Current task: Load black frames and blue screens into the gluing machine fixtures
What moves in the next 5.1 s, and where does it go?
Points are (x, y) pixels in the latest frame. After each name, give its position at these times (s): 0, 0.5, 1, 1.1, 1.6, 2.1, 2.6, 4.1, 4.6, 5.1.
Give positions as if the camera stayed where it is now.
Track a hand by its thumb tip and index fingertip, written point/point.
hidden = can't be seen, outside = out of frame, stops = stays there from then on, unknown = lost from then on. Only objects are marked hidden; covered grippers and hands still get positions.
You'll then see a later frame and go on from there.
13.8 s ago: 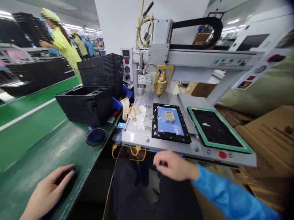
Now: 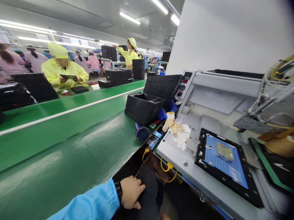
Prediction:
black plastic frame: hidden hidden hidden hidden hidden (134, 98) (133, 94) (102, 140) (131, 138) (166, 136)
left hand: (140, 211)/(143, 189) (141, 211)/(143, 189) (140, 211)/(143, 189) (139, 211)/(142, 190) (143, 166)/(146, 160) (139, 100)/(133, 100) (123, 100)/(123, 99) (107, 155)/(104, 147) unknown

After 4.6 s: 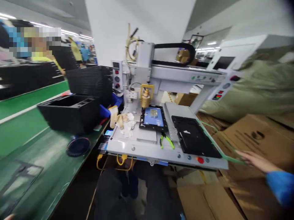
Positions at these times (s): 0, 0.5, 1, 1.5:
black plastic frame: (86, 151) (122, 130) (184, 134) (184, 136)
black plastic frame: (195, 136) (190, 134) (221, 135) (249, 163)

